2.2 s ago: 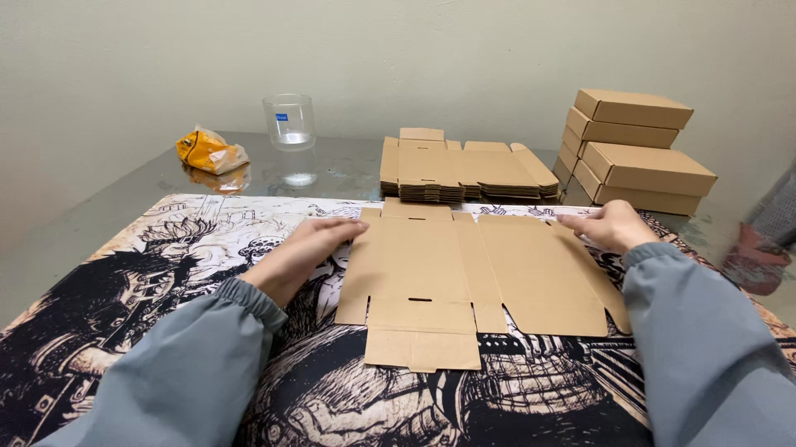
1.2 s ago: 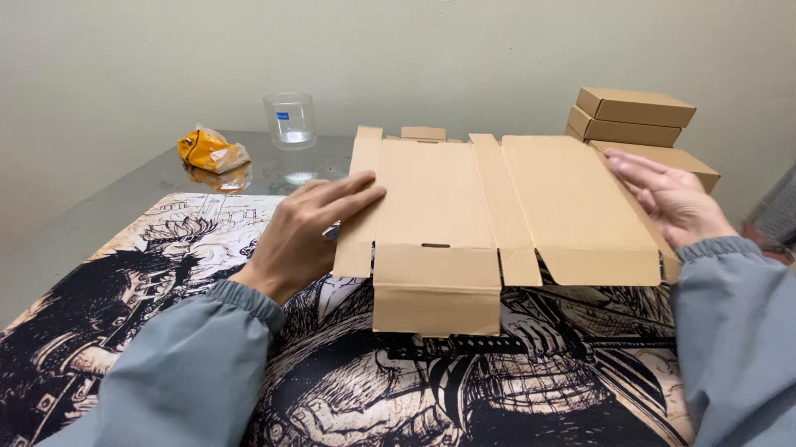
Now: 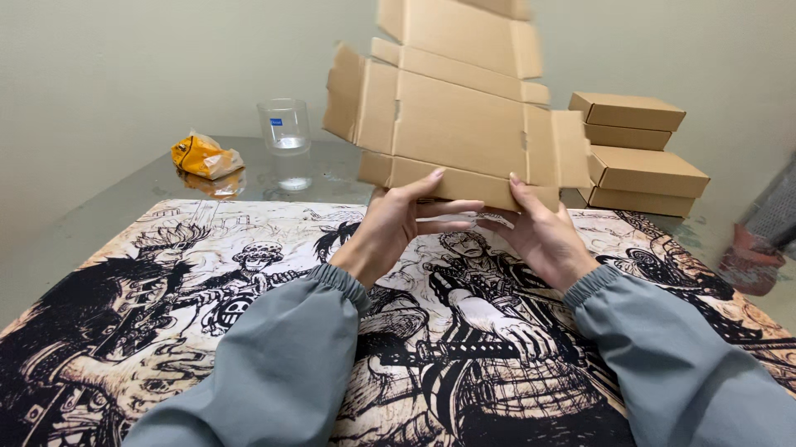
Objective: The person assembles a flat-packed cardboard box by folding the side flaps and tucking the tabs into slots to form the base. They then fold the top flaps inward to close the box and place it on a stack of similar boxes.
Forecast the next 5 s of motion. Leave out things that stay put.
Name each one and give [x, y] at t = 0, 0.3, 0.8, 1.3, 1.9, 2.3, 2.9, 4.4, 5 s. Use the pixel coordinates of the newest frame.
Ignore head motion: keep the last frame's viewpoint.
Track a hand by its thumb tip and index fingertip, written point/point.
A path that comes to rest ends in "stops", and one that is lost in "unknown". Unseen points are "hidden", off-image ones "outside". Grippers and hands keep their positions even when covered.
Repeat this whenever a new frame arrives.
flat brown cardboard box blank: [458, 75] [473, 82] [478, 57] [471, 64] [470, 67] [465, 62] [462, 76] [486, 46] [480, 47]
left hand: [448, 173]/[442, 177] [410, 162]/[406, 173] [423, 166]/[419, 171] [424, 174]/[414, 176] [418, 177]/[403, 173] [412, 177]/[398, 170] [425, 183]/[406, 176] [422, 181]/[419, 173] [428, 193]/[414, 179]
right hand: [514, 183]/[508, 178] [526, 178]/[543, 183] [538, 174]/[539, 181] [537, 171]/[539, 183] [534, 173]/[543, 195] [529, 173]/[531, 185] [538, 171]/[539, 185] [547, 168]/[545, 183] [546, 165]/[548, 175]

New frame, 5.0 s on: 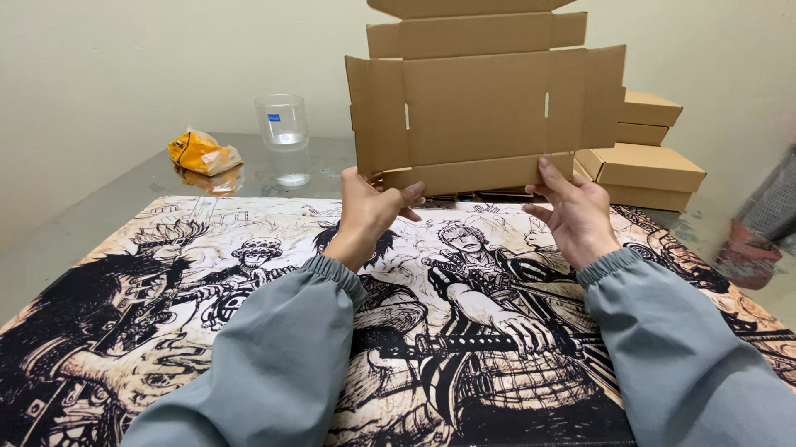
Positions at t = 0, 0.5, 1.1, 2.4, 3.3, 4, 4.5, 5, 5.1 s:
flat brown cardboard box blank: [476, 40] [448, 100] [451, 85] [461, 73] [462, 79] [473, 82] [472, 95] [482, 87] [483, 82]
left hand: [425, 186]/[411, 173] [419, 177]/[414, 176] [425, 176]/[406, 170] [439, 208]/[418, 179] [437, 181]/[414, 172] [442, 180]/[418, 171] [450, 193]/[430, 181] [442, 186]/[426, 178] [442, 185]/[423, 179]
right hand: [543, 158]/[544, 167] [545, 160]/[542, 167] [544, 156]/[546, 162] [548, 154]/[542, 168] [538, 162]/[541, 165] [525, 175]/[523, 176] [506, 187]/[503, 187] [527, 169]/[523, 173] [522, 172]/[517, 177]

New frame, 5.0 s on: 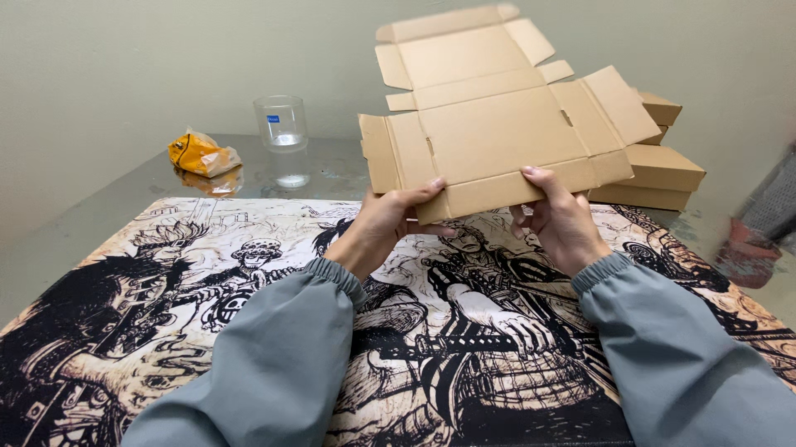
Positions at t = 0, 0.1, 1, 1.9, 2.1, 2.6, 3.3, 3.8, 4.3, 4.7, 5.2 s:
flat brown cardboard box blank: [480, 88] [482, 83] [502, 75] [417, 105] [421, 113] [404, 103] [390, 95] [381, 96] [386, 91] [392, 93] [413, 92]
left hand: [441, 187]/[425, 179] [441, 186]/[422, 180] [453, 185]/[445, 185] [407, 155]/[414, 156] [437, 173]/[417, 176] [421, 164]/[397, 171] [429, 167]/[397, 163] [425, 162]/[388, 157] [431, 162]/[393, 155] [433, 163]/[392, 153] [433, 166]/[414, 167]
right hand: [526, 170]/[522, 173] [521, 172]/[516, 177] [501, 187]/[500, 188] [516, 168]/[512, 172] [514, 166]/[511, 173] [499, 180]/[499, 190] [508, 171]/[499, 187] [514, 171]/[507, 181] [507, 172]/[504, 183] [500, 181]/[497, 192] [493, 184]/[494, 198]

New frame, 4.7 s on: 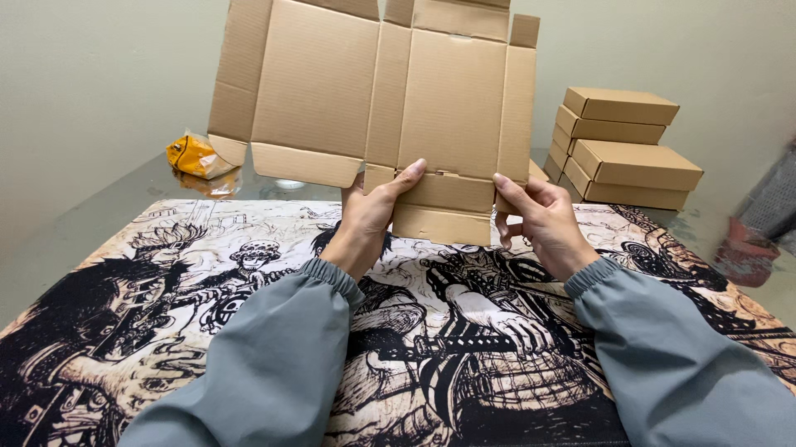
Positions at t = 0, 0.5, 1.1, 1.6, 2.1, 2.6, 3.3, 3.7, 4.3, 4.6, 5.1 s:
flat brown cardboard box blank: [389, 93] [410, 91] [398, 109] [412, 103] [412, 101] [412, 99] [401, 86] [391, 88] [422, 73] [412, 65] [417, 77]
left hand: [430, 162]/[390, 152] [430, 166]/[411, 167] [463, 185]/[417, 176] [464, 192]/[426, 173] [466, 190]/[426, 171] [454, 179]/[415, 165] [448, 167]/[411, 158] [452, 165]/[404, 152] [441, 154]/[423, 147] [439, 157]/[453, 181] [432, 156]/[442, 177]
right hand: [498, 180]/[494, 191] [490, 183]/[492, 198] [487, 182]/[486, 187] [484, 188]/[488, 186] [484, 185]/[489, 184] [489, 181]/[492, 182] [474, 199]/[470, 198] [479, 192]/[473, 199] [501, 178]/[492, 191] [529, 156]/[509, 175] [505, 167]/[492, 181]

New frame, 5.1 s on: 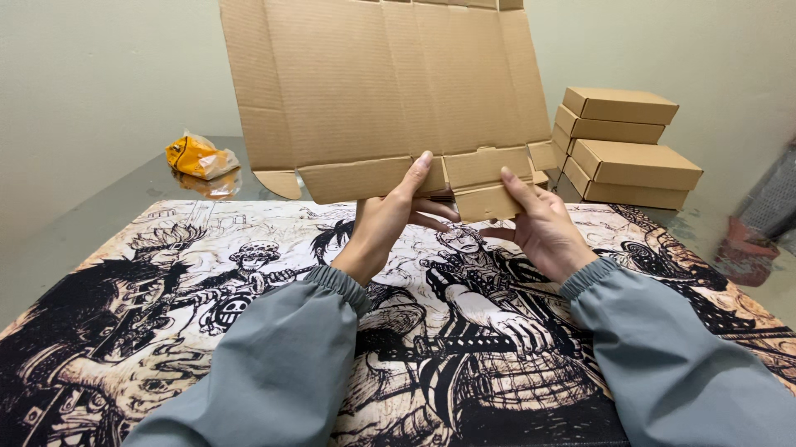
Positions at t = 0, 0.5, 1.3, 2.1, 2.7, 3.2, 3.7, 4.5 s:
flat brown cardboard box blank: [415, 77] [425, 95] [458, 78] [475, 72] [479, 90] [492, 103] [503, 105] [512, 105]
left hand: [430, 156]/[441, 177] [409, 146]/[426, 161] [423, 164]/[423, 166] [409, 155]/[396, 159] [424, 181]/[406, 181] [429, 182]/[410, 183] [434, 185]/[423, 181] [440, 185]/[428, 182]
right hand: [504, 167]/[491, 181] [532, 157]/[527, 156] [541, 158]/[541, 161] [536, 159]/[543, 173] [543, 152]/[548, 170] [521, 164]/[502, 180] [525, 160]/[515, 175] [501, 177]/[496, 189]

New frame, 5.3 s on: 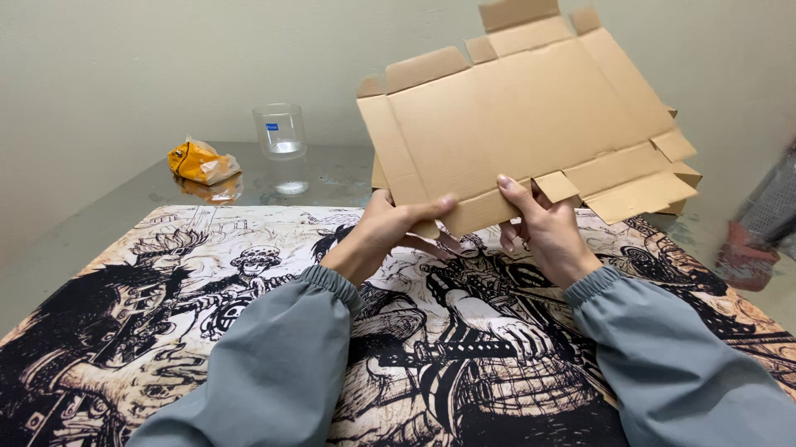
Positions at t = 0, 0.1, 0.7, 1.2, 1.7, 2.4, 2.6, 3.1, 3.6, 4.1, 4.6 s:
flat brown cardboard box blank: [515, 114] [520, 119] [514, 96] [514, 92] [514, 101] [503, 94] [492, 85] [486, 88] [475, 69] [470, 70] [451, 66]
left hand: [456, 199]/[444, 203] [446, 184]/[436, 196] [463, 223]/[444, 201] [470, 241]/[453, 206] [477, 258]/[472, 231] [454, 195]/[431, 192] [457, 203]/[429, 194] [467, 218]/[458, 204] [452, 207]/[448, 212] [433, 171]/[428, 189] [436, 173]/[428, 187]
right hand: [499, 179]/[502, 189] [500, 179]/[503, 189] [487, 193]/[492, 197] [493, 187]/[496, 190] [501, 182]/[507, 184] [477, 216]/[479, 214] [482, 202]/[484, 203] [526, 164]/[522, 171] [477, 198]/[475, 196] [478, 197]/[474, 195] [475, 204]/[472, 203]

